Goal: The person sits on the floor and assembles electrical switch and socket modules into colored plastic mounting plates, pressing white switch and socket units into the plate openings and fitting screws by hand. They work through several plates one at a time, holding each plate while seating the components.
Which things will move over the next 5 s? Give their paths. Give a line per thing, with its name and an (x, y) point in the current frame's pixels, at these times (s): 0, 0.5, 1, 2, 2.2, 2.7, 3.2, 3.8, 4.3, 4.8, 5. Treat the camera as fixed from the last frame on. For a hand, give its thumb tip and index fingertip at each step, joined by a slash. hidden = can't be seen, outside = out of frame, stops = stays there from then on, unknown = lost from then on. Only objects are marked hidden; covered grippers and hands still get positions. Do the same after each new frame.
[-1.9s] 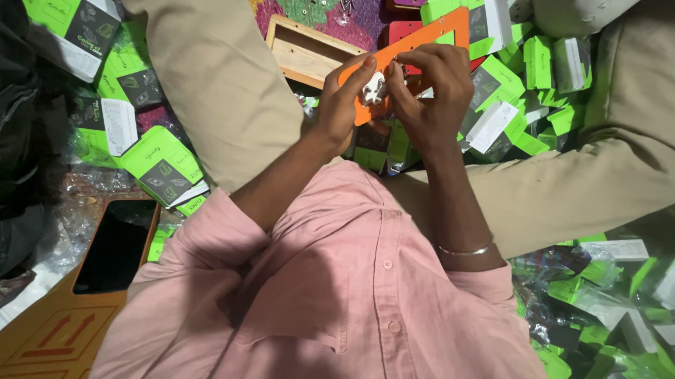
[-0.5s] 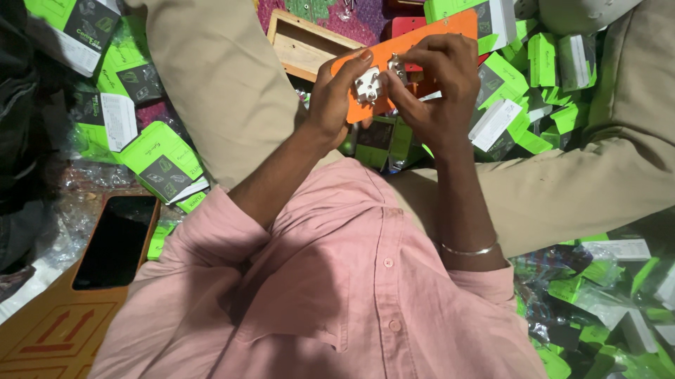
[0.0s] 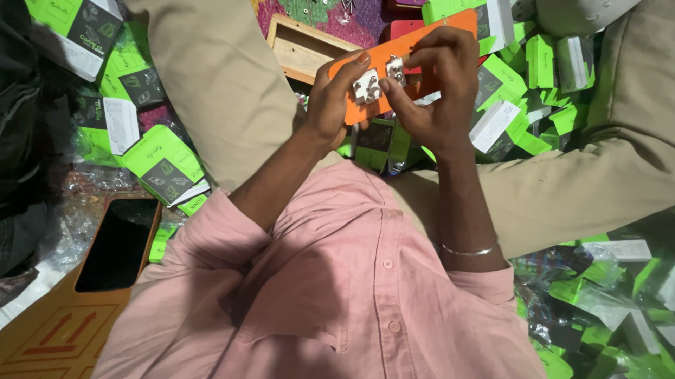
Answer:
orange mounting plate: (406, 63) (407, 64) (407, 66) (406, 71) (408, 73) (409, 74) (407, 73) (405, 73) (394, 46) (391, 32) (388, 33)
left hand: (362, 57)/(382, 63) (360, 57)/(381, 61) (362, 58)/(381, 63) (364, 64)/(377, 63) (367, 65)/(386, 64) (368, 65)/(388, 63) (365, 64)/(388, 61) (362, 66)/(381, 66) (339, 44)/(367, 44) (327, 36)/(361, 35) (326, 39)/(361, 37)
right hand: (381, 76)/(409, 58) (381, 90)/(417, 43) (375, 85)/(403, 60) (363, 105)/(401, 67) (366, 105)/(410, 61) (371, 112)/(409, 63) (365, 111)/(404, 67) (359, 104)/(405, 65) (373, 105)/(421, 56) (375, 87)/(399, 56) (372, 88)/(395, 66)

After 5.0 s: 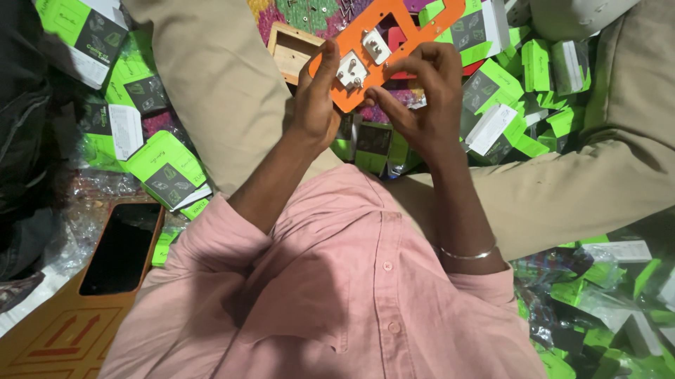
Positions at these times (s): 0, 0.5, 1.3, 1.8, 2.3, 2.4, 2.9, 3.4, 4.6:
orange mounting plate: (386, 39) (391, 35) (388, 34) (387, 33) (407, 59) (404, 58) (342, 36) (300, 12) (297, 20)
green cardboard product box: (463, 28) (463, 28) (463, 28) (463, 28) (463, 28) (463, 28) (463, 28) (447, 32) (465, 91)
left hand: (325, 45)/(360, 43) (325, 46)/(360, 39) (322, 43)/(359, 44) (324, 45)/(362, 39) (380, 113)/(405, 84) (377, 110)/(399, 79) (275, 23)/(291, 12) (218, 22)/(247, 14) (216, 26)/(247, 16)
right hand: (371, 92)/(394, 71) (374, 91)/(399, 58) (370, 90)/(394, 58) (375, 86)/(401, 68) (491, 42)/(459, 47) (473, 47)/(459, 48) (396, 71)/(392, 63) outside outside

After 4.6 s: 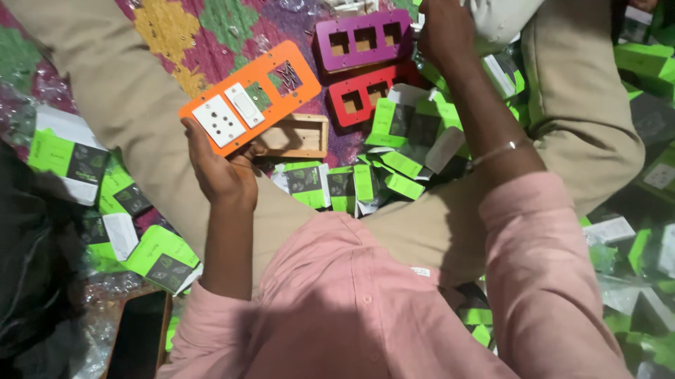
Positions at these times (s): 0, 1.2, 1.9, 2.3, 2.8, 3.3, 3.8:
orange mounting plate: (251, 98) (297, 104) (316, 108) (327, 118) (340, 143) (332, 131) (321, 128)
white rocker switch: hidden (410, 95) (394, 109) (353, 126) (346, 148) (339, 134) (332, 134)
left hand: (181, 124)/(208, 106) (229, 117)/(245, 102) (245, 112)/(270, 100) (266, 112)/(284, 100) (296, 118)/(317, 122) (294, 117)/(302, 109) (323, 144)/(325, 127)
right hand: (414, 23)/(418, 10) (422, 98)/(414, 71) (404, 97)/(398, 95) (366, 131)/(360, 103) (360, 147)/(349, 131) (351, 164)/(351, 113) (337, 163)/(337, 117)

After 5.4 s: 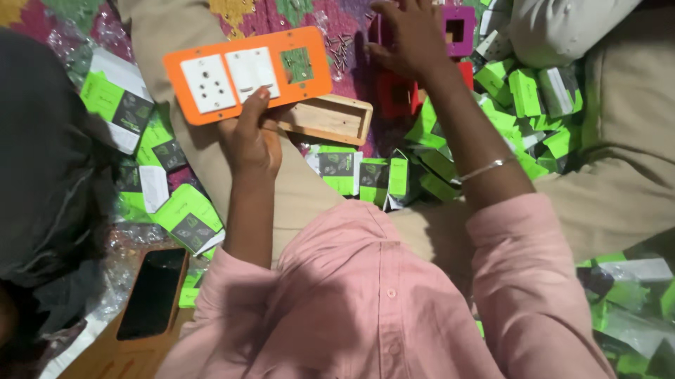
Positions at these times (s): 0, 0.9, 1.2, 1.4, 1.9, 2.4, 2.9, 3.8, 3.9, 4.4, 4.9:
orange mounting plate: (249, 75) (305, 91) (331, 106) (344, 113) (349, 113) (357, 122) (360, 126) (354, 130) (358, 130) (354, 132) (334, 111)
white rocker switch: (262, 72) (319, 94) (349, 113) (361, 118) (363, 120) (371, 131) (374, 133) (368, 139) (371, 139) (368, 140) (347, 120)
small metal screw: hidden (406, 38) (392, 103) (375, 111) (371, 110) hidden hidden hidden hidden hidden hidden
left hand: (263, 97)/(250, 72) (311, 115)/(306, 95) (337, 132)/(336, 118) (350, 138)/(352, 123) (355, 138)/(357, 125) (359, 151)/(362, 131) (361, 153)/(363, 126) (354, 157)/(360, 128) (356, 157)/(358, 126) (352, 160)/(355, 123) (331, 138)/(329, 107)
right hand: (367, 46)/(375, 8) (405, 49)/(411, 29) (402, 116)/(404, 102) (384, 121)/(384, 111) (380, 125)/(377, 112) (388, 130)/(379, 112) (390, 132)/(383, 115) (387, 140)/(382, 125) (387, 141)/(381, 124) (386, 139)/(383, 130) (373, 107)/(369, 102)

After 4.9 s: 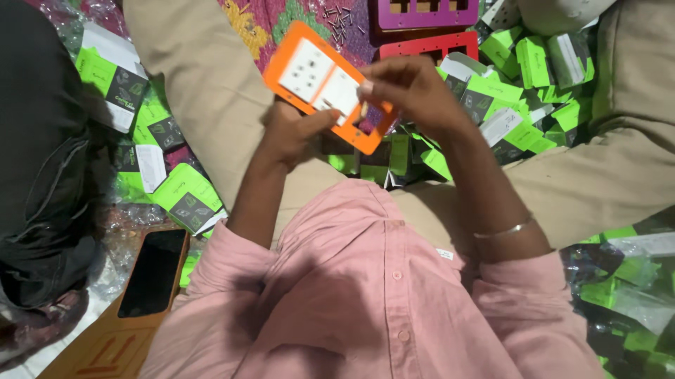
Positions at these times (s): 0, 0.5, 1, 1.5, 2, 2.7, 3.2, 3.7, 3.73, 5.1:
orange mounting plate: (333, 88) (274, 64) (319, 65) (345, 72) (349, 72) (337, 67) (362, 60) (354, 90) (355, 90) (190, 26)
white rocker switch: (347, 98) (288, 64) (334, 68) (359, 74) (363, 74) (351, 68) (369, 60) (356, 87) (356, 87) (183, 6)
small metal screw: hidden hidden (423, 31) (364, 97) (356, 98) (351, 90) (368, 81) hidden hidden hidden
left hand: (331, 116)/(328, 84) (241, 73)/(258, 49) (313, 97)/(308, 104) (336, 98)/(346, 89) (339, 102)/(350, 90) (331, 95)/(341, 77) (370, 162)/(364, 156) (339, 138)/(365, 107) (337, 138)/(364, 109) (161, 72)/(177, 33)
right hand: (373, 83)/(370, 78) (350, 5)/(356, 3) (423, 41)/(428, 36) (372, 106)/(368, 92) (361, 109)/(359, 96) (366, 102)/(373, 87) (429, 58)/(419, 49) (419, 71)/(408, 61) (418, 72)/(408, 62) (302, 25)/(305, 22)

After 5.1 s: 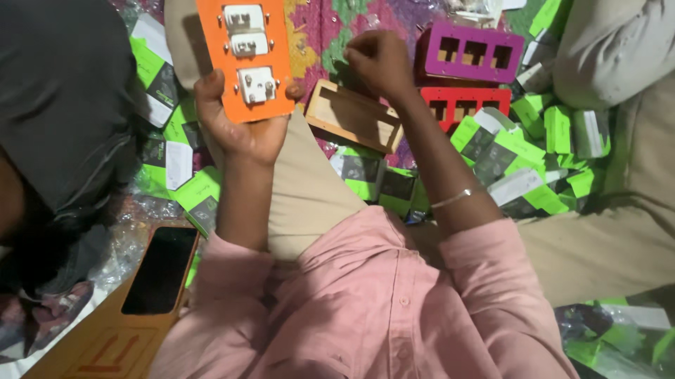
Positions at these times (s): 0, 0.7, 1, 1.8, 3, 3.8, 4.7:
orange mounting plate: (246, 37) (205, 63) (233, 58) (400, 112) (407, 114) stops
white rocker switch: (244, 18) (200, 57) (232, 50) (403, 111) (411, 112) stops
left hand: (210, 76)/(231, 40) (188, 129)/(199, 77) (207, 122)/(223, 73) (360, 142)/(386, 101) (372, 148)/(394, 101) stops
right hand: (343, 48)/(346, 44) (299, 31)/(292, 27) (290, 20)/(288, 17) (423, 136)/(429, 125) (418, 122)/(424, 114) stops

